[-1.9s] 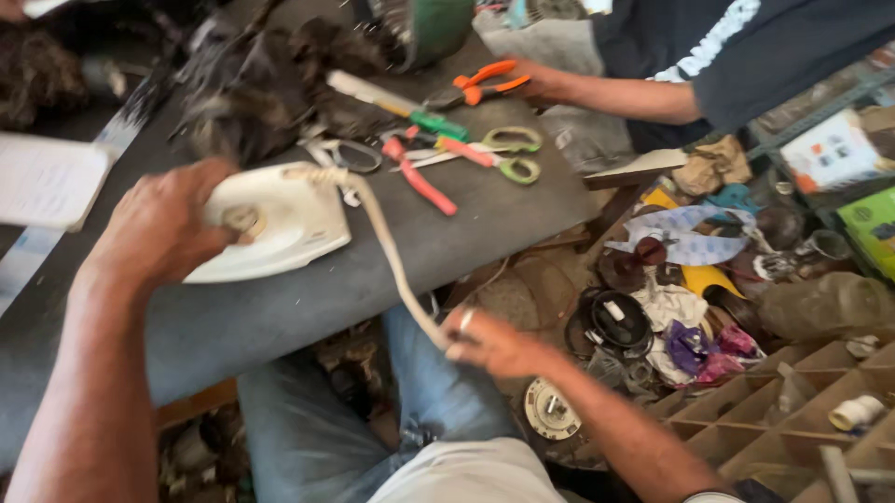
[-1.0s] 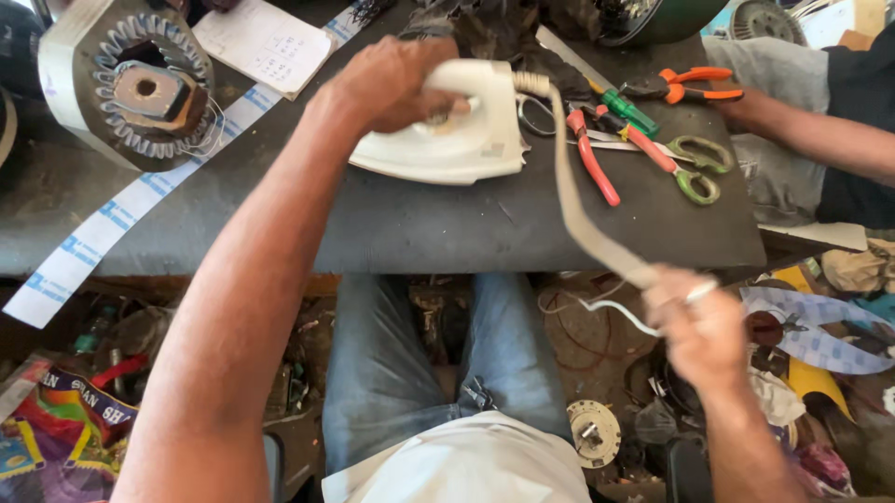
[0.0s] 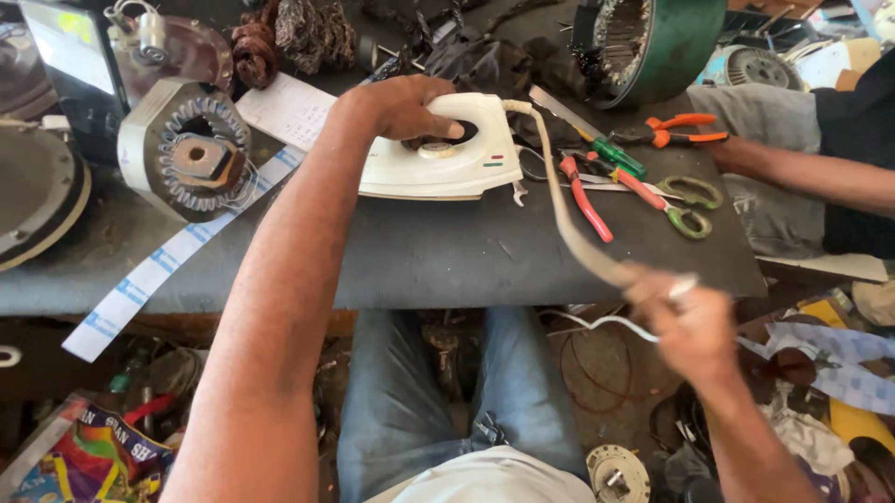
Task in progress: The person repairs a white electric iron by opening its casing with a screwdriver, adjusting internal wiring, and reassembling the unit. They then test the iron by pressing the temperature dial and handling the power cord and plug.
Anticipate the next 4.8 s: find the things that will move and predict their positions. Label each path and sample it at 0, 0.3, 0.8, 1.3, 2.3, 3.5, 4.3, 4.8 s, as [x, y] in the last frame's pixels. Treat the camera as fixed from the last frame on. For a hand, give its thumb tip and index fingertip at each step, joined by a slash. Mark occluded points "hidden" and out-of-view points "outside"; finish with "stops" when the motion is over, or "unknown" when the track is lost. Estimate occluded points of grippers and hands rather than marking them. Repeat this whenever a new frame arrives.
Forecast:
white electric iron: [442, 154] [439, 147] [470, 191] [459, 182] [424, 186] [425, 163] stops
iron's beige power cord: [562, 221] [568, 196] [583, 218] [583, 218] [583, 218] hidden hidden hidden
left hand: [461, 132]/[455, 106] [458, 129]/[454, 98] [462, 186]/[456, 153] [454, 178]/[436, 150] [414, 173]/[403, 150] [454, 141]/[437, 113] [437, 164]/[445, 135] [441, 166]/[442, 135]
right hand: [671, 271]/[658, 263] [653, 267]/[646, 248] [664, 317]/[688, 292] [634, 317]/[670, 289] [632, 305]/[649, 283] [504, 164]/[457, 174] [500, 170]/[462, 188] [502, 170]/[462, 186]

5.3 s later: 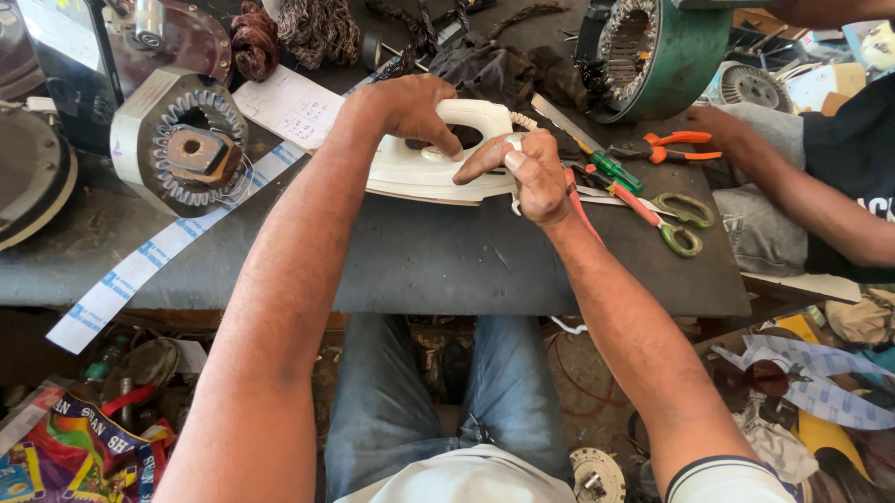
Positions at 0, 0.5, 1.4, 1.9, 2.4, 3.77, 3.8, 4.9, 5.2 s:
white electric iron: [435, 161] [435, 163] [432, 163] [437, 167] [437, 168] [440, 173] [440, 174] [455, 184] [457, 183]
left hand: [449, 158]/[446, 129] [449, 160]/[449, 128] [441, 163]/[451, 132] [449, 167]/[453, 131] [467, 143]/[462, 127] [469, 153]/[465, 130] [469, 153]/[465, 131] [445, 193]/[466, 146] [444, 190]/[463, 146]
right hand: [510, 161]/[468, 174] [512, 159]/[470, 174] [512, 162]/[470, 175] [517, 162]/[473, 175] [517, 160]/[474, 177] [669, 276]/[656, 268] [671, 276]/[663, 264] [674, 257]/[671, 248] [676, 259]/[671, 249]

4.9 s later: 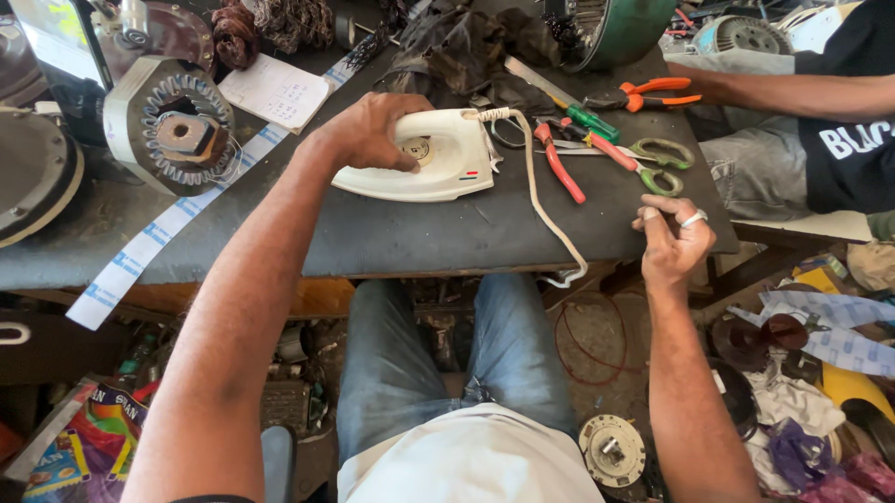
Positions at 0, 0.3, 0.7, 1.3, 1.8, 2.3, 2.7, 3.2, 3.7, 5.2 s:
white electric iron: [417, 159] [418, 158] [421, 170] [457, 157] stops
white three-pin plug with cord stub: hidden hidden outside outside outside [825, 269] [774, 332] [719, 330] [583, 297] [500, 281]
left hand: [412, 170]/[429, 121] [411, 168]/[426, 122] [415, 169]/[429, 112] [346, 231]/[322, 210] [334, 223]/[312, 211] [384, 244]/[364, 230] [673, 335]/[681, 284] [653, 336]/[665, 330] [541, 335]/[546, 324] [512, 329]/[509, 318]
right hand: [651, 207]/[647, 198] [652, 209]/[647, 199] [650, 218]/[645, 209] [750, 221]/[800, 208] [801, 158]/[829, 149] [721, 292]/[727, 278] [663, 356]/[650, 352] [606, 362]/[615, 344] [556, 348]/[589, 291] [531, 320]/[527, 314]

